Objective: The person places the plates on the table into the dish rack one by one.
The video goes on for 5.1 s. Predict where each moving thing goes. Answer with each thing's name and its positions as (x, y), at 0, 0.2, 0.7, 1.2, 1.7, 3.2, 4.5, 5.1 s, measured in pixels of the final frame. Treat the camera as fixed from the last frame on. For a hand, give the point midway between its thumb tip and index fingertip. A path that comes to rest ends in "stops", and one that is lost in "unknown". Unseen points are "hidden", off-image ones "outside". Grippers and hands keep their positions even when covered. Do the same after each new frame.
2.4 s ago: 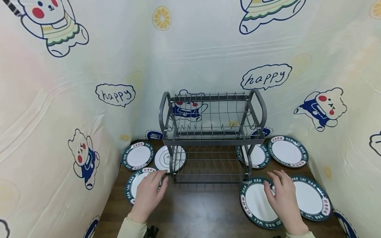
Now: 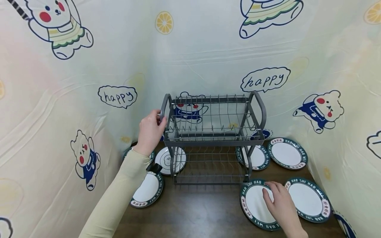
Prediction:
large white plate with green lettered rim: (263, 205) (263, 205) (263, 205) (263, 205) (264, 204) (264, 204) (270, 203) (279, 196)
right hand: (259, 187) (262, 188) (270, 194) (279, 204) (284, 210) (285, 214) (293, 208) (305, 205)

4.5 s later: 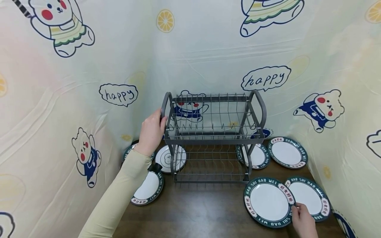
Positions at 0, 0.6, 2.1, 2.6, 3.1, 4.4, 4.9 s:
large white plate with green lettered rim: (269, 202) (279, 195) (292, 185) (300, 181) (308, 176) hidden (291, 95)
right hand: (293, 207) (304, 204) (322, 190) unknown

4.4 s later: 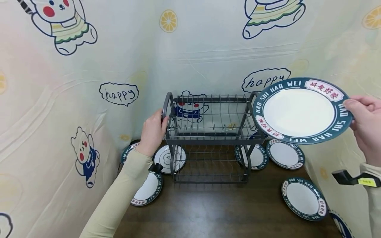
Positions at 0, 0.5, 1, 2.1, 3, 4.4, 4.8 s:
large white plate with green lettered rim: hidden (292, 96) (284, 93) (268, 96) (260, 99) (255, 102) (256, 101)

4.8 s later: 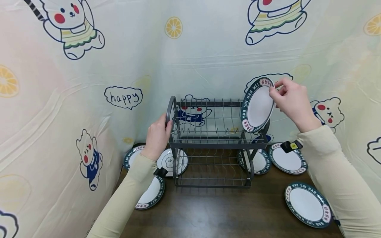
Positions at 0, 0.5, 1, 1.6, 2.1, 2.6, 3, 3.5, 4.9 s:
right hand: (267, 88) (265, 91) (265, 90) (270, 90) (280, 100) (285, 116) (284, 133) (288, 142) (300, 164)

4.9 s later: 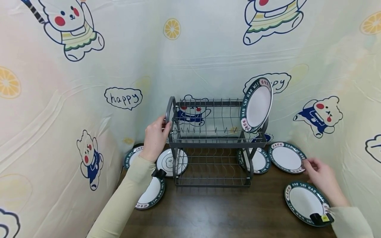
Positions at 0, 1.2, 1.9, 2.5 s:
right hand: (298, 163) (311, 176) (320, 188) (321, 197)

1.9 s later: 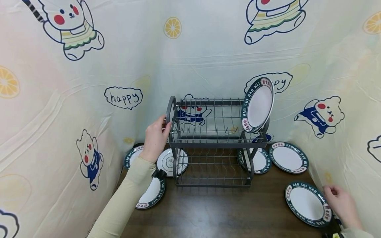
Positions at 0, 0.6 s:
right hand: (321, 188) (323, 197)

